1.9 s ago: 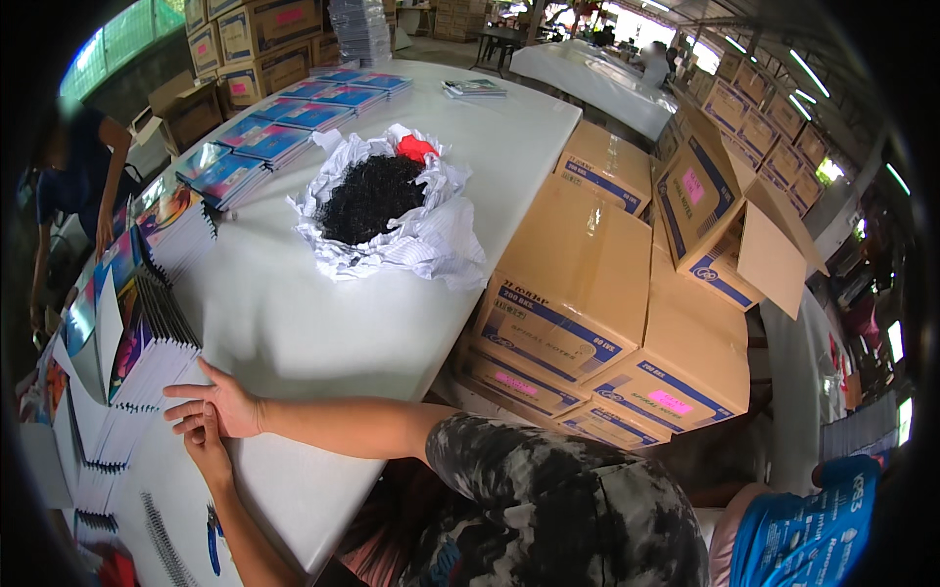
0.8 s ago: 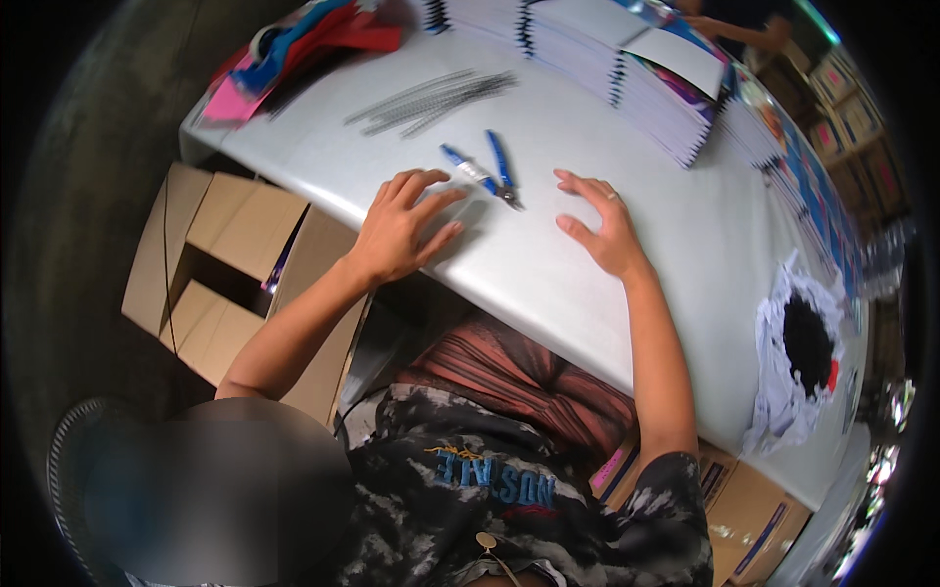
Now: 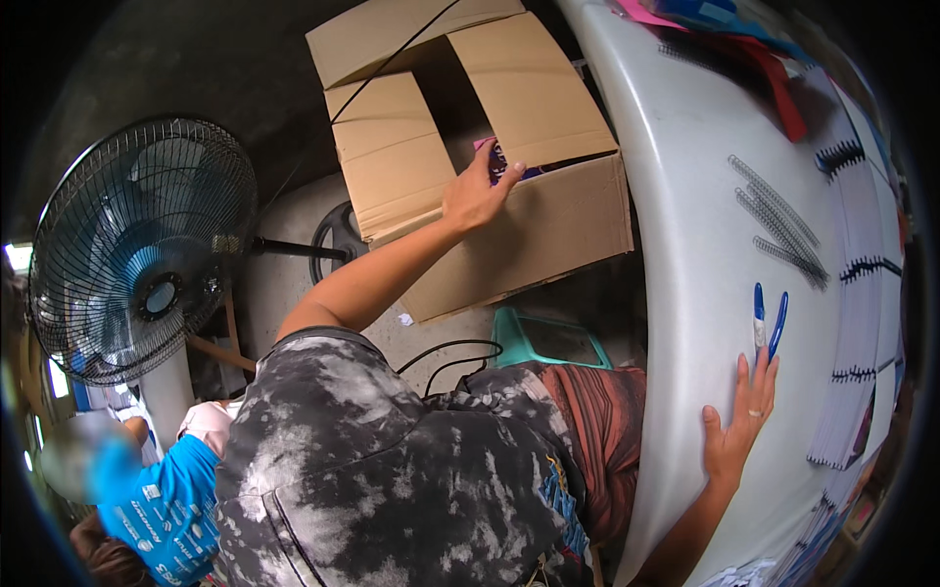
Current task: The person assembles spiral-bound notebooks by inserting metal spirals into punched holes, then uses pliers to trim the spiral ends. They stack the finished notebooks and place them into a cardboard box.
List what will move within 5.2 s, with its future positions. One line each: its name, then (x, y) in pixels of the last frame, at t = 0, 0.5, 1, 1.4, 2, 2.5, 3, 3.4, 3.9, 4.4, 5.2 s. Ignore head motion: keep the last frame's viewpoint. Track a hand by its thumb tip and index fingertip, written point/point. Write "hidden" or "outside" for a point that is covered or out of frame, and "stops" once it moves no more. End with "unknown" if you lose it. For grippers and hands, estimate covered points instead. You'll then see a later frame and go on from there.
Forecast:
brown cardboard box with flaps: (477, 161) (484, 154) (502, 144) (485, 145) (490, 150) (495, 154) (497, 137) (496, 133) (485, 150) (481, 156) (473, 159)
stack of purple Glam Girl notebooks: (499, 161) (499, 161) (499, 161) (518, 153) (525, 146) (517, 158) (511, 156) (522, 153) (536, 148) (534, 147) (457, 160)
left hand: (512, 160)/(487, 144) (576, 87)/(596, 75) (466, 125)/(466, 149) (489, 147)/(501, 159) (500, 115)/(506, 126) (486, 148)/(485, 166) (470, 149)/(481, 166) (492, 144)/(493, 151) (523, 114)/(528, 124) (521, 114)/(527, 126) (424, 155)/(430, 162)
right hand: (713, 396)/(752, 353) (640, 213)/(661, 146) (611, 156)/(624, 93) (606, 154)/(621, 90) unknown

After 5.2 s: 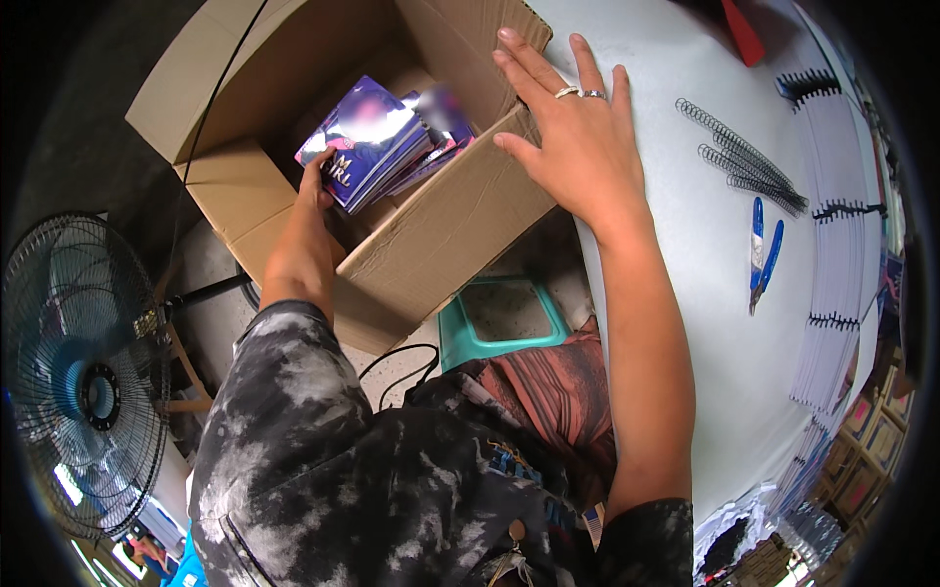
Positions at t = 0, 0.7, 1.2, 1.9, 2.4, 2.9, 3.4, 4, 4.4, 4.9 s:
brown cardboard box with flaps: (352, 169) (385, 159) (374, 159) (368, 162) (378, 160) (389, 158) (415, 166) (411, 160) (435, 196) (654, 429)
stack of purple Glam Girl notebooks: (367, 144) (397, 103) (402, 111) (401, 98) (413, 114) (391, 111) (375, 120) (386, 103) (342, 66) (821, 202)
left hand: (335, 145)/(344, 149) (381, 116)/(382, 121) (382, 119)/(384, 125) (381, 98)/(381, 101) (387, 119)/(386, 131) (367, 115)/(363, 120) (357, 131)/(367, 136) (362, 113)/(371, 114) (268, 92)/(286, 73) (645, 3)/(691, 10)

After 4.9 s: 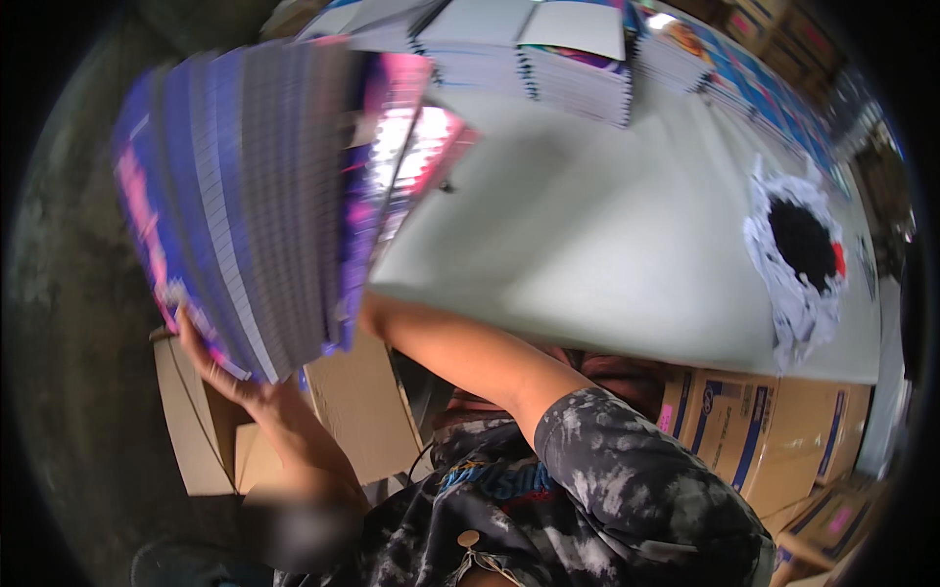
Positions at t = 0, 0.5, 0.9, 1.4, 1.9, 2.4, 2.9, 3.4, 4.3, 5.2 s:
stack of purple Glam Girl notebooks: (272, 205) (561, 148) (563, 147) (563, 160) (549, 163) (553, 185) (558, 133) (549, 128) (544, 130) (554, 137)
left hand: (185, 320)/(200, 277) (515, 121)/(518, 131) (458, 88)/(417, 67) (368, 219)/(352, 185) (518, 204)/(466, 125) (520, 219)/(439, 112) (551, 204)/(541, 119) (536, 196)/(528, 119) (477, 110)/(461, 96) (452, 115)/(472, 131)
right hand: (289, 329)/(275, 307) (324, 332)/(298, 301) (392, 266)/(373, 245) (631, 149)/(637, 137) (613, 180)/(637, 159) (546, 285)/(634, 225) (598, 216)/(657, 157) (590, 202)/(649, 151) (582, 152)/(633, 116) (618, 155)/(634, 142)

